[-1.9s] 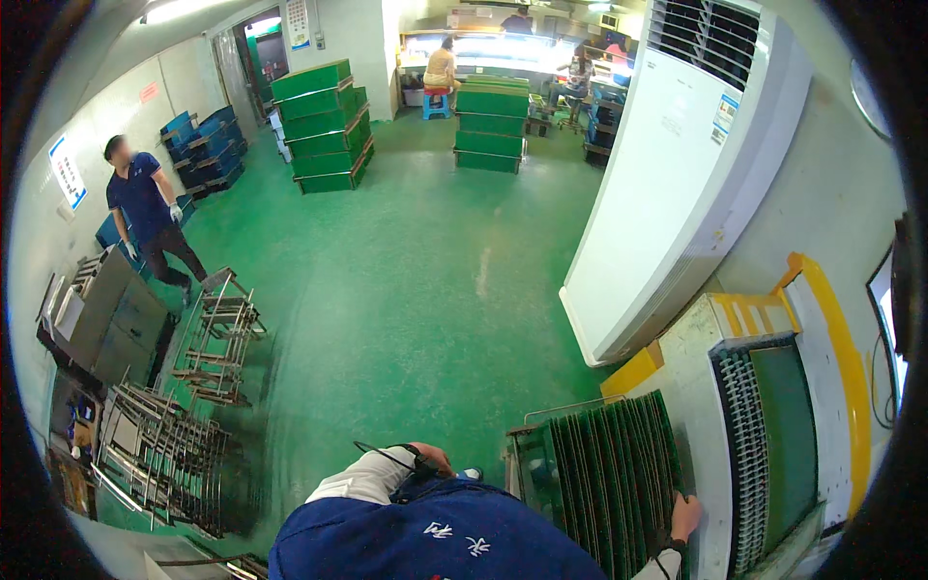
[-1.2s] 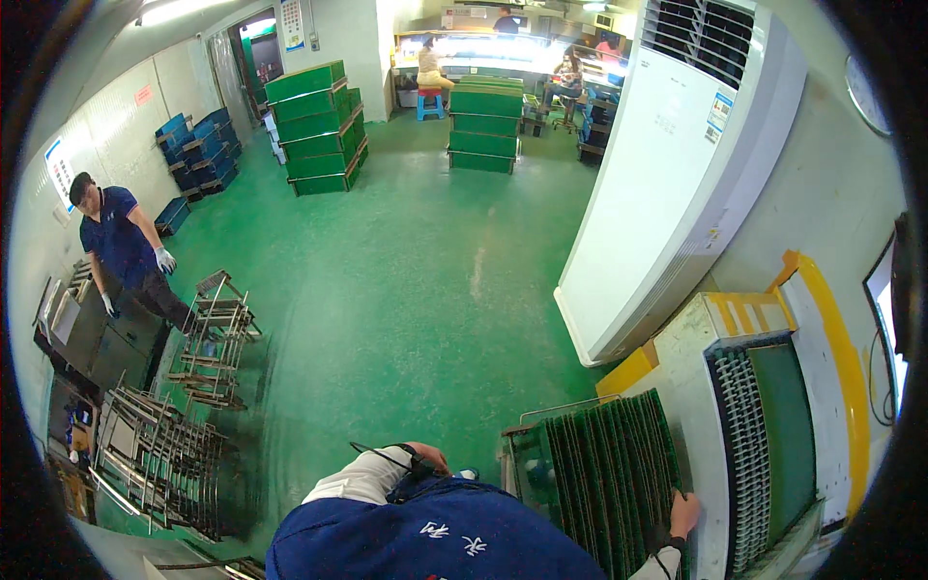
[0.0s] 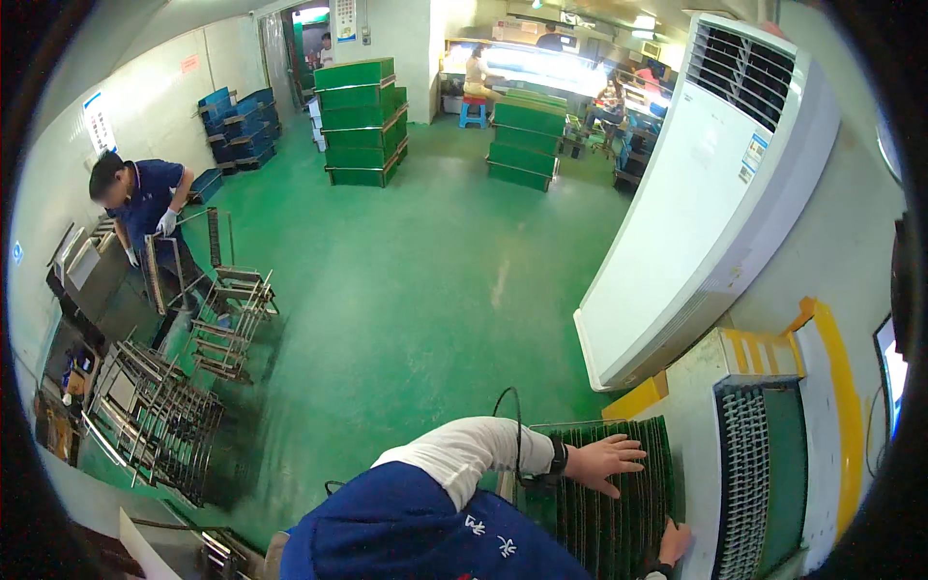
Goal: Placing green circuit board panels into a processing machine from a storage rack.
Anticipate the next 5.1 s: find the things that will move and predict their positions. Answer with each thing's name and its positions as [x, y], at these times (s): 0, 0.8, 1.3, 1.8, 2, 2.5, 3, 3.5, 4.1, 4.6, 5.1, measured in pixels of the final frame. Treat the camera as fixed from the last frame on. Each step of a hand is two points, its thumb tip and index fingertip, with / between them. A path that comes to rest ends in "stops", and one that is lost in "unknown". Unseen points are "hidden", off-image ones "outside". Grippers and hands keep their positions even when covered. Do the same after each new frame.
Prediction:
green circuit board panel: [673, 507] [673, 507] [673, 508] [666, 515] [686, 514] [837, 482] [768, 474] [744, 496] [747, 492] [750, 490] [763, 487]
left hand: [611, 496]/[641, 465] [600, 500]/[628, 473] stops
right hand: [672, 522]/[676, 530] [674, 522]/[677, 530] [673, 521]/[677, 528] [663, 526]/[667, 528] [690, 525]/[695, 535] unknown

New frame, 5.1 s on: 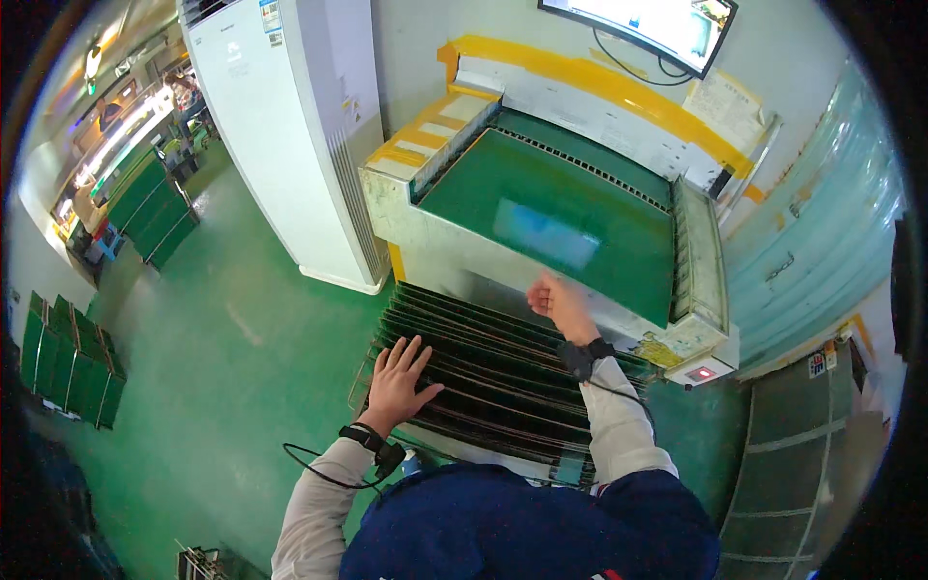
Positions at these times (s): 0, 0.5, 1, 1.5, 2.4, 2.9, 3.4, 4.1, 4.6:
right hand: [544, 273]/[537, 287] [522, 322]/[541, 334] [520, 319]/[538, 326] [518, 325]/[536, 324] [524, 328]/[543, 328] [526, 324]/[546, 329] [531, 315]/[555, 330] [541, 307]/[563, 314] [537, 306]/[552, 311]

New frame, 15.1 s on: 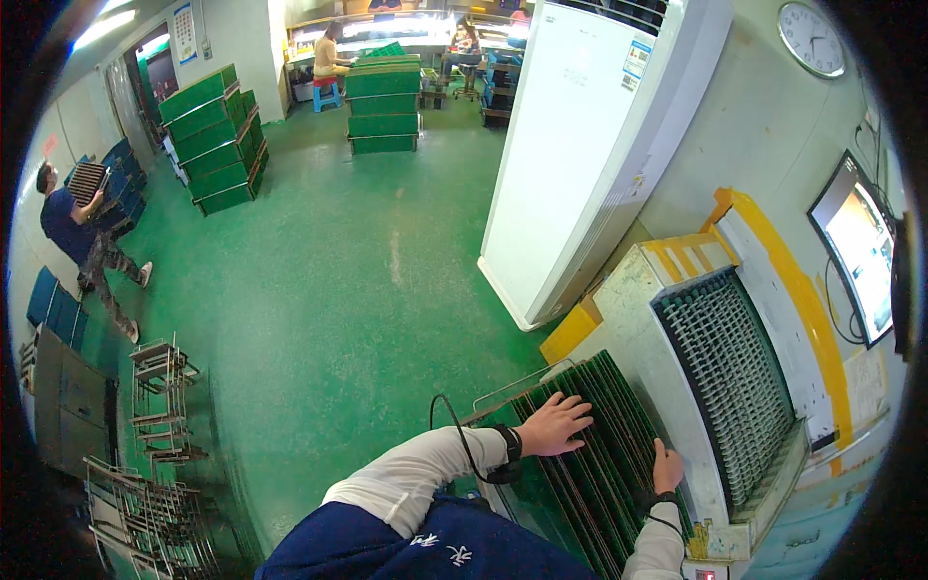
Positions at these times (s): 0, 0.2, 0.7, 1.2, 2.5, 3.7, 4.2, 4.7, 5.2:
green circuit board panel: [654, 434] [654, 434] [651, 447] [674, 444] [755, 381] [767, 379] [772, 367] stops
right hand: [660, 441]/[661, 461] [660, 442]/[661, 462] [647, 447]/[649, 467] [669, 447]/[675, 454] [729, 406]/[727, 408] [720, 390]/[732, 384] [717, 390]/[723, 384] [642, 442]/[642, 443] [636, 446]/[642, 447]

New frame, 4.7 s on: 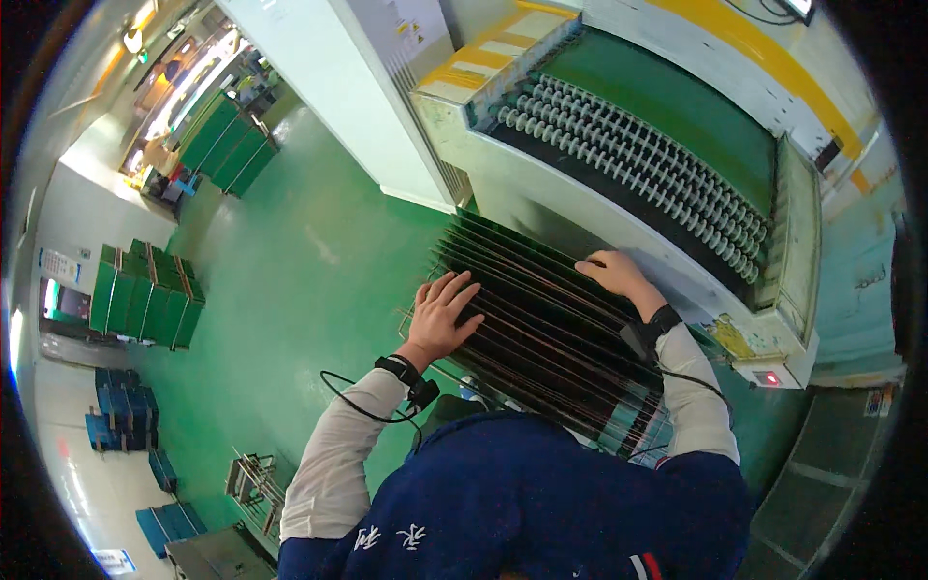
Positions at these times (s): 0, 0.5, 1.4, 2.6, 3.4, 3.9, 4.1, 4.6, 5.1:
green circuit board panel: [583, 268] [586, 273] [598, 218] [630, 177] [641, 166] [644, 166] [642, 165] [643, 160] [641, 156]
right hand: [578, 268]/[588, 264] [582, 272]/[594, 266] [654, 238]/[669, 232] [628, 246]/[624, 248] [629, 237]/[618, 238] [631, 231]/[620, 234] [632, 228]/[620, 233] [634, 220]/[620, 225] [601, 231]/[592, 240]

